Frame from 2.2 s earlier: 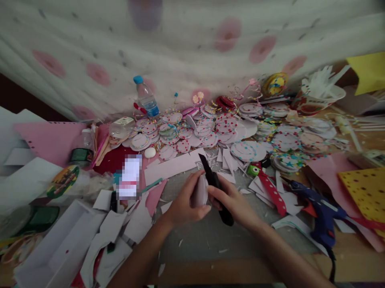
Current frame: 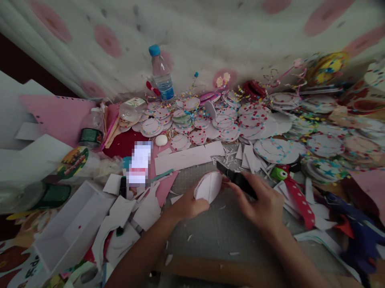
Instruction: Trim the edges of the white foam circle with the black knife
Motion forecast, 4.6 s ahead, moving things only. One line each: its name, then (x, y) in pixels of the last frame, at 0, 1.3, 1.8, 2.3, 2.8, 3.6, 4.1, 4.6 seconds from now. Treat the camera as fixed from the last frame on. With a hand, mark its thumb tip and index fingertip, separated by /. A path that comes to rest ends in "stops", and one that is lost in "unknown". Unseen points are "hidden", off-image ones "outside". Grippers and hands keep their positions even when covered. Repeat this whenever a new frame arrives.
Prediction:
white foam circle: (208, 187) (203, 184) (206, 185) (213, 202) (210, 193) (206, 181) (207, 183) hidden
black utility knife: (238, 181) (244, 179) (237, 181) (227, 186) (234, 181) (221, 197) (219, 198) (232, 185)
left hand: (209, 206)/(221, 179) (204, 203)/(214, 168) (205, 200)/(212, 166) (215, 192)/(222, 186) unknown
right hand: (228, 187)/(233, 178) (234, 185)/(239, 176) (231, 188)/(236, 178) (223, 192)/(226, 184) (228, 185)/(232, 178) (218, 201)/(217, 187) (218, 205)/(218, 188) (231, 190)/(234, 179)

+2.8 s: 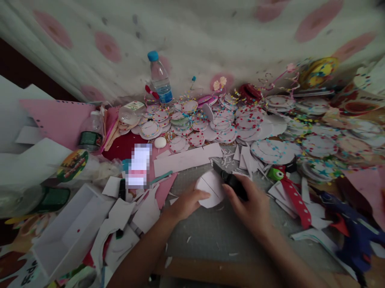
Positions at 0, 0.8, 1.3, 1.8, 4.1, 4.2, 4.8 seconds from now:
white foam circle: (209, 195) (205, 182) (206, 184) hidden hidden (208, 185) (207, 187)
black utility knife: (232, 182) (220, 198) (217, 199) (230, 186) (219, 199) (221, 195) (233, 185)
right hand: (226, 186)/(230, 179) (217, 202)/(215, 189) (216, 205)/(217, 189) (229, 191)/(232, 180) (217, 207)/(216, 192) (218, 202)/(219, 188) (227, 190)/(230, 181)

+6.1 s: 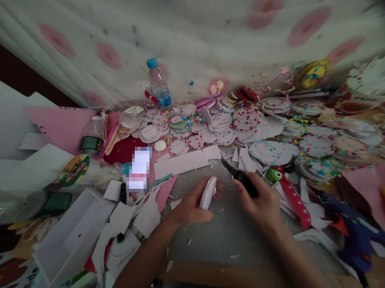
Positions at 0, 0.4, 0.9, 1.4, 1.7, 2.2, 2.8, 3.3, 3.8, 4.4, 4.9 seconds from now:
white foam circle: (208, 194) (206, 186) (205, 184) (202, 183) (203, 183) (203, 183) (206, 185) (204, 186) (205, 186) (202, 180) (213, 217)
black utility knife: (241, 178) (220, 201) (223, 196) (226, 195) (221, 197) (224, 195) (226, 195) (219, 201) (219, 197) (221, 190) (291, 170)
left hand: (215, 219)/(219, 182) (216, 210)/(213, 177) (211, 206)/(212, 174) (209, 204)/(205, 170) (210, 204)/(205, 169) (206, 202)/(205, 169) (207, 208)/(211, 170) (214, 210)/(211, 170) (208, 206)/(219, 176) (205, 200)/(211, 171) (206, 233)/(223, 192)
right hand: (233, 185)/(236, 177) (220, 207)/(220, 192) (220, 203)/(223, 190) (224, 201)/(226, 188) (220, 204)/(222, 191) (221, 200)/(224, 188) (224, 202)/(224, 190) (218, 209)/(219, 195) (216, 204)/(218, 189) (218, 197)/(224, 186) (277, 178)/(267, 175)

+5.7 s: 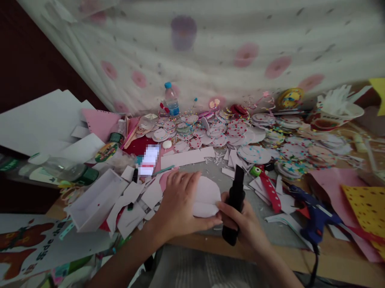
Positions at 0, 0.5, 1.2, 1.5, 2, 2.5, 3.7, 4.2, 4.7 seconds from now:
white foam circle: (205, 198) (202, 196) (198, 197) (197, 197) (194, 203) (200, 205) (216, 215) (201, 209) (202, 205)
black utility knife: (234, 206) (233, 202) (222, 212) (221, 210) (238, 192) (233, 204) (240, 206) (235, 199) (213, 213)
left hand: (220, 219)/(203, 175) (208, 208)/(203, 185) (196, 211)/(196, 182) (198, 210)/(195, 182) (199, 213)/(198, 187) (197, 197)/(201, 200) (170, 189)/(171, 196) (197, 199)/(214, 192) (207, 229)/(213, 209)
right hand: (218, 203)/(221, 208) (225, 203)/(221, 199) (217, 217)/(220, 212) (217, 215)/(221, 210) (233, 196)/(236, 200) (224, 196)/(221, 201) (224, 203)/(224, 205) (224, 201)/(221, 192) (208, 220)/(215, 222)

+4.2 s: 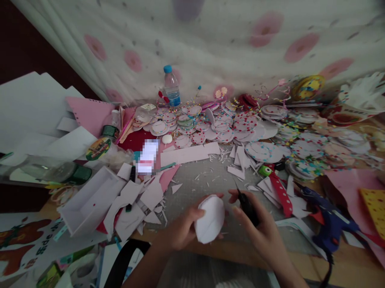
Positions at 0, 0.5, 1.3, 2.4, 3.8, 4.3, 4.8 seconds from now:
white foam circle: (209, 219) (208, 210) (211, 223) (208, 217) (202, 206) (205, 209) (208, 208)
black utility knife: (247, 206) (221, 221) (220, 224) (217, 216) (232, 206) (220, 219) (248, 202)
left hand: (206, 210)/(222, 197) (214, 239)/(220, 214) (210, 238)/(217, 247) (209, 228)/(214, 241) (201, 208)/(210, 190) (211, 240)/(214, 192) (223, 247)/(212, 187)
right hand: (234, 208)/(230, 197) (216, 229)/(222, 230) (216, 233)/(218, 222) (212, 222)/(213, 218) (227, 210)/(221, 207) (215, 231)/(214, 212) (239, 194)/(236, 199)

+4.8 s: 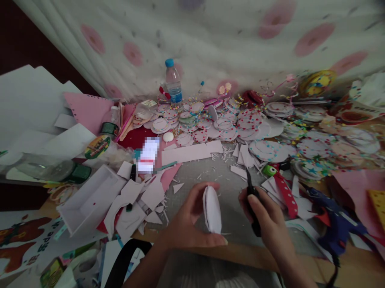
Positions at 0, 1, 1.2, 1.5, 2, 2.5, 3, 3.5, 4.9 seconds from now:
white foam circle: (212, 210) (203, 202) (205, 205) (200, 211) (203, 207) (205, 203) (202, 206) (205, 212) (214, 207)
black utility knife: (253, 204) (233, 213) (224, 218) (235, 204) (223, 223) (228, 214) (239, 202) (242, 206) (245, 207)
left hand: (228, 252)/(216, 188) (204, 219)/(208, 181) (206, 220)/(211, 185) (200, 228)/(211, 188) (205, 222)/(209, 185) (204, 219)/(207, 182) (200, 227)/(209, 190) (198, 203)/(199, 200) (195, 196)/(198, 212)
right hand: (244, 195)/(240, 200) (226, 220)/(225, 210) (219, 226)/(221, 217) (228, 210)/(233, 204) (218, 234)/(221, 222) (222, 224)/(227, 212) (238, 205)/(241, 200) (226, 201)/(223, 200) (229, 197)/(231, 199)

